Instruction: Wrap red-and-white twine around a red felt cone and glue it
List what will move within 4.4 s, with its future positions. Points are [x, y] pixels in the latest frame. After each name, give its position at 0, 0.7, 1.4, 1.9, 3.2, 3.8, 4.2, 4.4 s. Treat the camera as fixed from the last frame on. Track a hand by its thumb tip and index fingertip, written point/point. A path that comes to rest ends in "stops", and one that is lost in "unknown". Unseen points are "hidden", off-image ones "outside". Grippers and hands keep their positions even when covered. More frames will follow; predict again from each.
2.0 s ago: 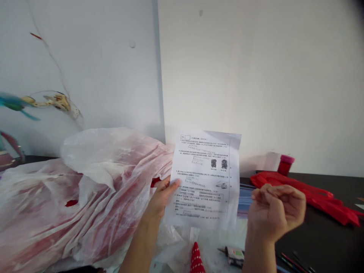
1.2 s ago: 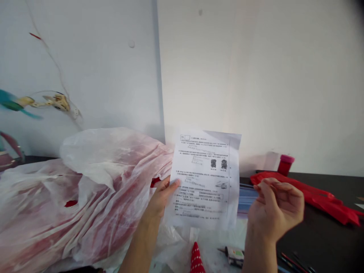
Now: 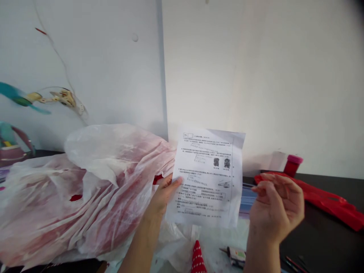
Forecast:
right hand: [267, 184]/[279, 179] [264, 190]/[273, 186] [259, 181]/[274, 179] [265, 191]/[277, 183] [221, 186]/[224, 163] [217, 185]/[223, 163] [217, 186]/[221, 164] [220, 187]/[225, 165]

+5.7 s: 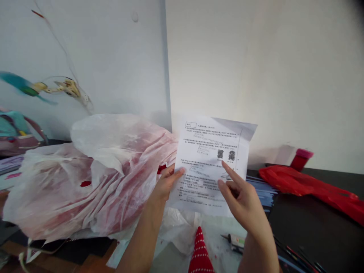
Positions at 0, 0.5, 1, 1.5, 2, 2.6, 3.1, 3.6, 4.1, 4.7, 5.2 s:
right hand: [219, 182]/[221, 162] [218, 182]/[220, 162] [215, 181]/[217, 161] [217, 181]/[222, 161] [219, 180]/[224, 161] [221, 180]/[225, 160] [207, 182]/[219, 157] [210, 182]/[219, 157] [224, 177]/[232, 155] [256, 168]/[262, 158] [240, 169]/[243, 160]

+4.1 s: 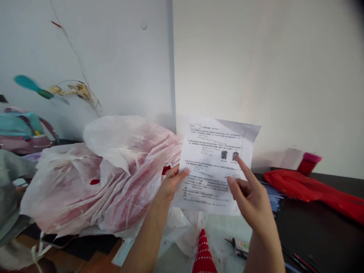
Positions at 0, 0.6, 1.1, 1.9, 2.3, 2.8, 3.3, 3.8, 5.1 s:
right hand: [229, 179]/[237, 157] [262, 170]/[268, 161] [245, 171]/[248, 162] [242, 171]/[243, 165] [241, 172]/[242, 166] stops

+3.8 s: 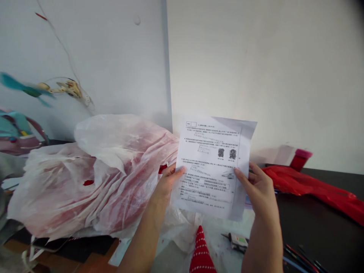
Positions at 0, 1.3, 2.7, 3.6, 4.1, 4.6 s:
right hand: [235, 169]/[236, 162] [234, 170]/[237, 162] [231, 169]/[233, 163] [230, 170]/[233, 163] [229, 171]/[232, 163] [226, 173]/[229, 164]

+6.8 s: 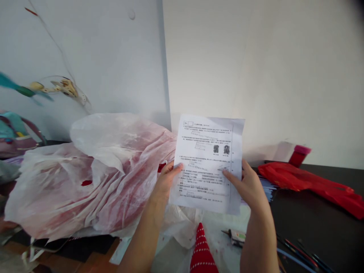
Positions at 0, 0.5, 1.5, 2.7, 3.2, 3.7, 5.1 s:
printed white exam paper: [208, 164] [206, 161] [220, 169] [209, 161] [208, 164] [208, 156] [213, 159]
left hand: [184, 165]/[186, 161] [182, 162]/[184, 159] [197, 174]/[192, 157] [179, 162]/[181, 158] [190, 165]/[192, 159] [159, 156]/[161, 152] [157, 157]/[159, 153]
right hand: [224, 170]/[228, 160] [227, 167]/[240, 153] [234, 175]/[235, 160] [231, 168]/[242, 149] [217, 164]/[214, 161] [250, 166]/[248, 163] [266, 168]/[268, 166]

